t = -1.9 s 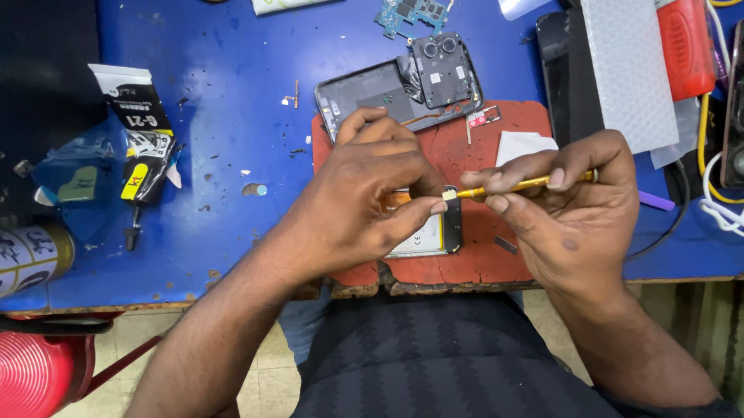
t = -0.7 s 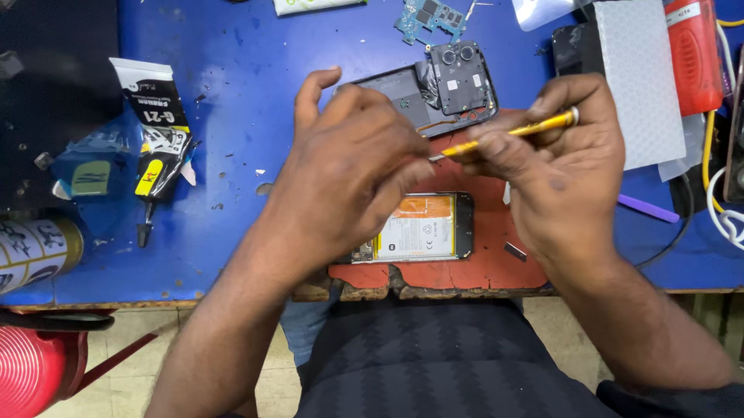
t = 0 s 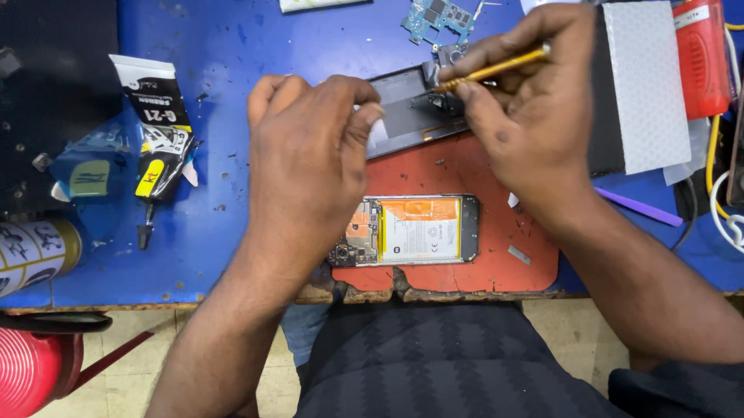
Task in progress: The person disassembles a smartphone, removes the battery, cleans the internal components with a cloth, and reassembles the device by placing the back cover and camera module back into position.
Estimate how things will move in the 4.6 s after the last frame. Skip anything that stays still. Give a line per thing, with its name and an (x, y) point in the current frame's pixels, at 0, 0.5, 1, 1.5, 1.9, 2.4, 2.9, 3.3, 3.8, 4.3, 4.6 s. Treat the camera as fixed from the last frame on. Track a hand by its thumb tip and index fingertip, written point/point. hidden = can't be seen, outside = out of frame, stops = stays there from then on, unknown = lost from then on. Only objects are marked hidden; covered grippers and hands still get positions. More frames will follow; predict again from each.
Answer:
gold precision screwdriver: (486, 72) (527, 125) (525, 138) (550, 149) (542, 228) (521, 236) (520, 229) (502, 231) (495, 230) (568, 221) (565, 222)
left hand: (376, 114)/(368, 109) (426, 160)/(416, 148) (420, 162)/(414, 152) (417, 162)/(409, 156) (432, 219)/(431, 213) (438, 222)/(433, 215) (435, 221)/(433, 214) (450, 224)/(446, 203) (461, 226)/(446, 201) (469, 230)/(447, 204) (469, 233)/(449, 204)
right hand: (467, 78)/(514, 47) (503, 134)/(572, 106) (502, 141)/(555, 124) (518, 156)/(591, 130) (522, 235)/(564, 227) (508, 252)/(530, 250) (499, 246)/(511, 227) (491, 250)/(513, 234) (491, 252)/(500, 230) (539, 222)/(622, 206) (533, 222)/(614, 209)

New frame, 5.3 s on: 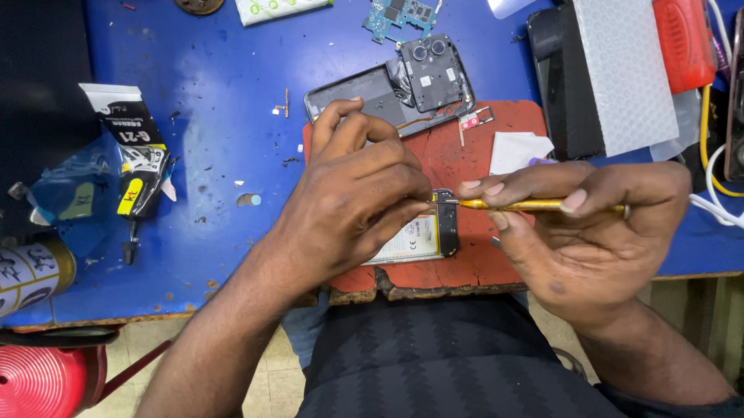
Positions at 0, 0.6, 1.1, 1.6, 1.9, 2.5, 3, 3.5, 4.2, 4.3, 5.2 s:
gold precision screwdriver: (535, 204) (528, 210) (515, 228) (481, 238) hidden hidden hidden (447, 223) hidden hidden (668, 130)
white cleaning cloth: (517, 152) (517, 152) (517, 152) (517, 152) (517, 152) (517, 152) (517, 152) (517, 152) (517, 152) (517, 152) (571, 142)
opened smartphone with battery: (399, 237) (399, 237) (399, 237) (399, 237) (399, 237) (399, 237) (399, 237) (399, 237) (354, 225) (352, 224) (434, 224)
left hand: (429, 212)/(421, 193) (430, 214)/(418, 195) (412, 221)/(403, 204) (410, 216)/(403, 205) (408, 215)/(401, 207) (410, 216)/(403, 203) (388, 73)/(379, 65) (252, 129)/(256, 128) (293, 260)/(278, 211) (304, 267)/(283, 207) (400, 268)/(383, 186)
right hand: (504, 207)/(582, 189) (494, 212)/(570, 192) (495, 227)/(535, 229) (472, 249)/(497, 251) (464, 265)/(479, 252) (453, 249)/(460, 234) (444, 249)/(457, 233) (441, 250)/(450, 230) (445, 248)/(440, 227) (435, 251)/(428, 223) (604, 145)/(633, 108)

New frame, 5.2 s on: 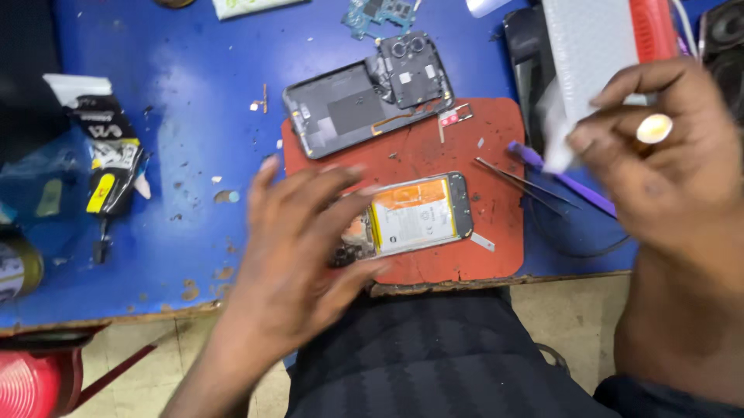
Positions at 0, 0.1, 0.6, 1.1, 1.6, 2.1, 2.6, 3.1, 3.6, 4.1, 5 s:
gold precision screwdriver: (651, 129) (621, 157) (548, 120) (537, 150) stops
white cleaning cloth: (558, 142) (518, 192) (453, 176) (463, 140) (447, 152) (520, 242) (382, 249) (382, 251) (381, 261) (373, 261) (367, 253)
left hand: (391, 271)/(372, 187) (449, 261)/(437, 178) (436, 179)/(458, 188) (446, 167)/(442, 95) (421, 162)/(411, 84) (347, 258)/(321, 185) (345, 276)/(310, 194) stops
right hand: (590, 144)/(617, 108) (554, 174)/(578, 139) (536, 135)/(555, 111) (448, 252)/(451, 188) (511, 147)/(552, 81) (506, 250)/(514, 226) (403, 271)/(376, 249) (392, 267)/(372, 250) (387, 279)/(373, 261) (380, 285)/(370, 260) (379, 283)/(361, 259)

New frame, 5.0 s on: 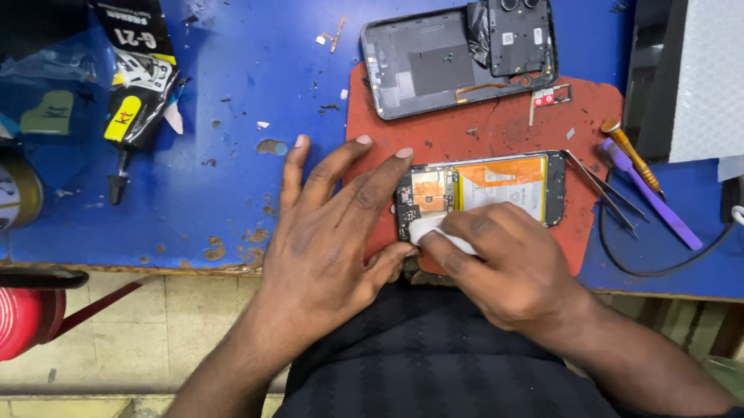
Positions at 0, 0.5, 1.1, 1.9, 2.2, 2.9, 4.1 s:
white cleaning cloth: (431, 230) (427, 230) (430, 230) (430, 229) (516, 207) (646, 150) hidden
opened smartphone with battery: (480, 194) (479, 192) (480, 192) (481, 192) (485, 193) (519, 191) (519, 191)
left hand: (408, 252)/(404, 154) (406, 252)/(404, 155) (408, 251)/(404, 153) (410, 249)/(403, 152) (409, 249)/(403, 150) (414, 139)/(413, 21) (414, 132)/outside
right hand: (441, 265)/(431, 235) (431, 271)/(426, 240) (429, 264)/(426, 235) (429, 265)/(428, 234) (527, 215)/(526, 204) (653, 157)/(659, 139) (531, 66)/outside

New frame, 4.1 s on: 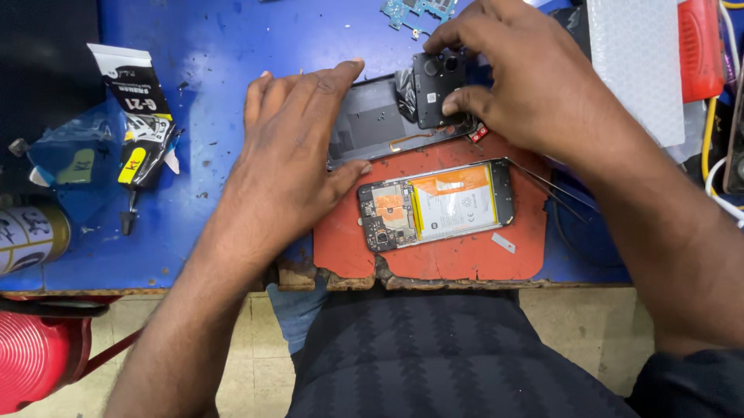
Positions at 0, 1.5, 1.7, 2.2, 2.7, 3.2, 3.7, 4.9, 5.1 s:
black phone back cover: (389, 114) (401, 125) (400, 129) (387, 126) (343, 66) (335, 71) (337, 90) (438, 178) (425, 266)
black camera module cover: (439, 87) (552, 47) (550, 49) (524, 55) (496, 64) (492, 59) (491, 60) (473, 61) (473, 61)
left hand: (361, 171)/(351, 59) (350, 165)/(361, 132) (347, 164)/(359, 132) (335, 171)/(349, 132) (315, 137)/(305, 109) (319, 145)/(307, 105) (322, 170)/(317, 142) (427, 262)/(432, 226) (415, 325)/(420, 286)
right hand: (449, 106)/(434, 46) (603, 15)/(599, 25) (597, 22)/(597, 28) (552, 28)/(547, 11) (515, 34)/(504, 20) (508, 26)/(493, 19) (505, 9)/(500, 8) (508, 229)/(415, 164) (512, 309)/(406, 224)

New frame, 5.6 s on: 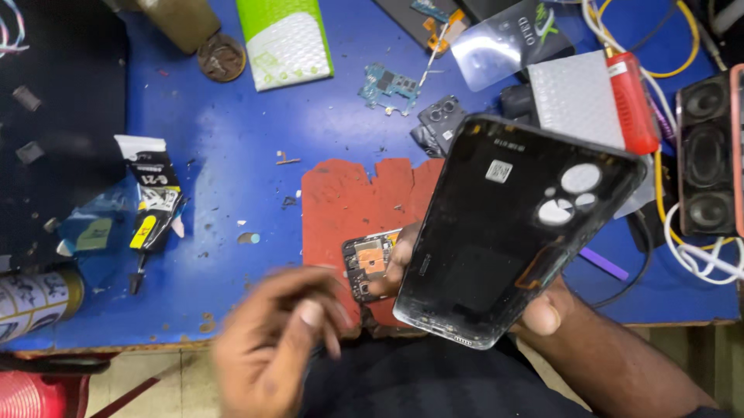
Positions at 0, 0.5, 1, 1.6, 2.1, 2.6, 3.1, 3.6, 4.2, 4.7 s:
black phone back cover: (515, 232) (364, 339) (270, 240) (257, 323) (250, 289) (253, 270) (241, 250) (233, 278) (249, 298) (252, 289)
purple brush: (602, 262) (602, 262) (602, 262) (515, 235) (522, 241) (524, 237) (345, 325) (374, 307) (386, 290) (398, 283)
left hand: (306, 305)/(321, 275) (307, 339)/(308, 251) (270, 253)/(306, 191) outside/(289, 205) (206, 391)/(287, 211) (183, 376)/(297, 195) (149, 332)/(285, 204) (162, 403)/(288, 191) outside/(295, 199) outside/(294, 201)
right hand: (548, 324)/(421, 216) (471, 309)/(416, 301) (544, 243)/(558, 232) (534, 263)/(553, 254) (545, 256)/(550, 248) (534, 249)/(548, 244) (366, 349)/(354, 328) (386, 326)/(390, 314) (394, 313)/(395, 295) (409, 296)/(410, 286)

